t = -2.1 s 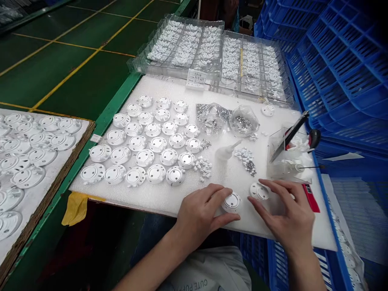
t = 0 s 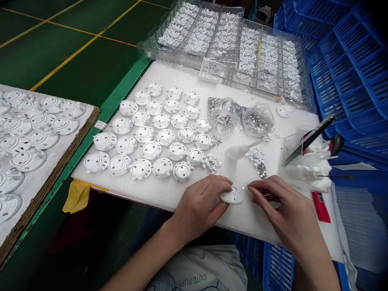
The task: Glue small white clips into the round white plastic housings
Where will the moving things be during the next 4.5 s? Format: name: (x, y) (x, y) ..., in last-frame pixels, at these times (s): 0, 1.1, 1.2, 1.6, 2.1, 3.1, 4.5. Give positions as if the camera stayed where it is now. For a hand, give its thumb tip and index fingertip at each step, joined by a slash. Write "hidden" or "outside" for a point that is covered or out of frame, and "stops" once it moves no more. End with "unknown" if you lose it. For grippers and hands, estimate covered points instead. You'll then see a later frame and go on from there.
round white plastic housing: (232, 195) (234, 201) (233, 201) (233, 204) (233, 207) (239, 207) (238, 192)
translucent glue squeeze bottle: (233, 160) (233, 160) (233, 160) (233, 160) (233, 160) (233, 160) (273, 160)
tiny silvery white clip: (245, 188) (248, 202) (246, 204) (238, 203) hidden hidden hidden
left hand: (227, 196)/(233, 195) (232, 199)/(237, 199) (233, 199)/(237, 199) (232, 199)/(237, 199) (235, 202)/(238, 203) (247, 219)/(245, 203) (249, 195)/(230, 186)
right hand: (251, 188)/(249, 192) (253, 202)/(252, 207) (250, 203)/(249, 207) (241, 203)/(239, 207) (242, 205)/(240, 211) (245, 205)/(247, 206) (265, 159)/(262, 154)

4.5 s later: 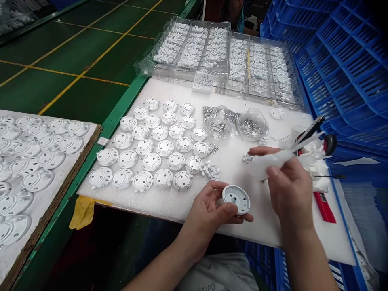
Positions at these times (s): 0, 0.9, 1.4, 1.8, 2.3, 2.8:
translucent glue squeeze bottle: (269, 165) (301, 190) (299, 193) stops
right hand: (260, 164)/(257, 159) (302, 179)/(292, 203) (288, 179)/(290, 208) (284, 179)/(301, 212) (286, 180)/(294, 208) (284, 178)/(298, 210)

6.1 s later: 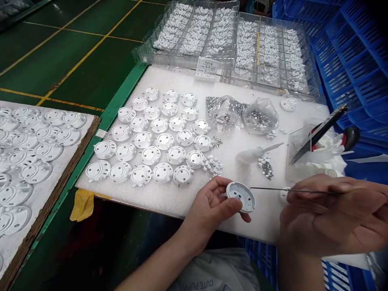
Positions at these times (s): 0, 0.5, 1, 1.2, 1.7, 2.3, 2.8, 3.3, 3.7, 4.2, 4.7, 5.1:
round white plastic housing: (241, 196) (241, 196) (240, 194) (239, 199) (237, 198) (235, 200) (237, 202) stops
translucent glue squeeze bottle: (246, 162) (246, 162) (246, 162) (246, 162) (299, 171) (310, 180) (307, 184) (304, 185) (300, 185) (298, 186) stops
thin metal pick tool: (303, 191) (320, 183) (339, 175) (348, 171) stops
left hand: (249, 198)/(238, 192) (248, 196)/(239, 192) (250, 199)/(235, 186) (248, 202)/(238, 190) (241, 195)/(245, 194) (238, 198)/(246, 198) (236, 200)/(246, 201) stops

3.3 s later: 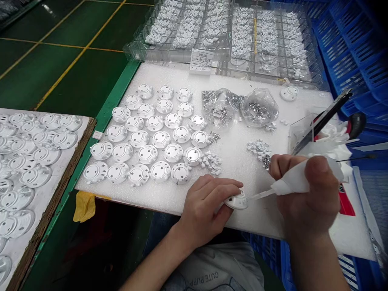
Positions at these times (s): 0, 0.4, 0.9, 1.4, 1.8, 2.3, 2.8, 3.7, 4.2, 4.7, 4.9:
round white plastic housing: (236, 200) (236, 201) (236, 201) (236, 200) (236, 200) (236, 200) (236, 201) (234, 205) (228, 210) (225, 210) (224, 210)
translucent glue squeeze bottle: (302, 177) (298, 178) (296, 179) (295, 180) (295, 181) (295, 180) (305, 173) (291, 155) (252, 136) (234, 138) (234, 138)
left hand: (234, 197)/(245, 198) (236, 198)/(244, 198) (234, 197)/(244, 197) (235, 198)/(244, 198) (234, 198)/(244, 198) (234, 198)/(243, 198) (233, 198)/(243, 198) (236, 204)/(240, 203) (228, 205)/(235, 208) (225, 205)/(233, 209) (224, 206)/(233, 208)
right hand: (308, 155)/(301, 194) (305, 158)/(299, 195) (303, 159)/(297, 197) (301, 159)/(295, 195) (302, 161)/(298, 198) (301, 160)/(297, 196) (336, 152)/(305, 190) (276, 164)/(270, 155) (242, 140)/(250, 135) (240, 146)/(244, 147) (217, 145)/(217, 149)

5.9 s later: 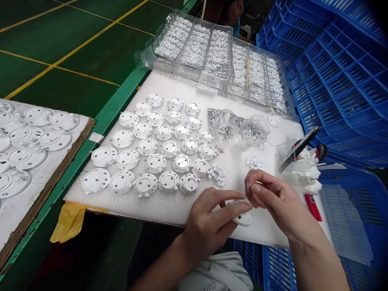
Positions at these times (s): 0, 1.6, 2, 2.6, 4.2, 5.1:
thin metal pick tool: hidden (324, 177) (318, 186) (307, 200) (330, 177) (330, 177)
left hand: (238, 209)/(253, 209) (234, 206)/(257, 203) (239, 210)/(261, 204) (241, 211)/(263, 206) (238, 209)/(263, 204) (240, 209)/(258, 209)
right hand: (248, 183)/(247, 190) (317, 176)/(334, 178) unknown

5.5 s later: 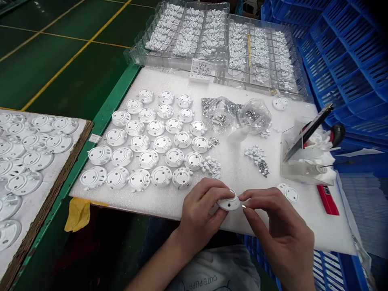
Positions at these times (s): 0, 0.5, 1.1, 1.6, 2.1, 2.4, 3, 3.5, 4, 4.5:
round white plastic housing: (229, 201) (228, 202) (230, 202) (231, 203) (231, 204) (231, 204) (230, 206) (231, 210) (243, 220) (240, 212)
left hand: (230, 197)/(236, 199) (231, 197)/(236, 200) (232, 202)/(239, 202) (229, 199)/(238, 202) (231, 203)/(238, 203) (231, 205)/(240, 205) (239, 205)/(231, 204) (242, 215)/(232, 207) (243, 223)/(244, 209) (239, 209)/(244, 203)
right hand: (245, 208)/(244, 211) (240, 205)/(240, 211) (241, 205)/(242, 214) (240, 205)/(239, 209) (241, 205)/(241, 212) (240, 208)/(240, 215) (239, 212)/(238, 200) (227, 210)/(228, 206) (237, 210)/(243, 208) (244, 207)/(249, 206)

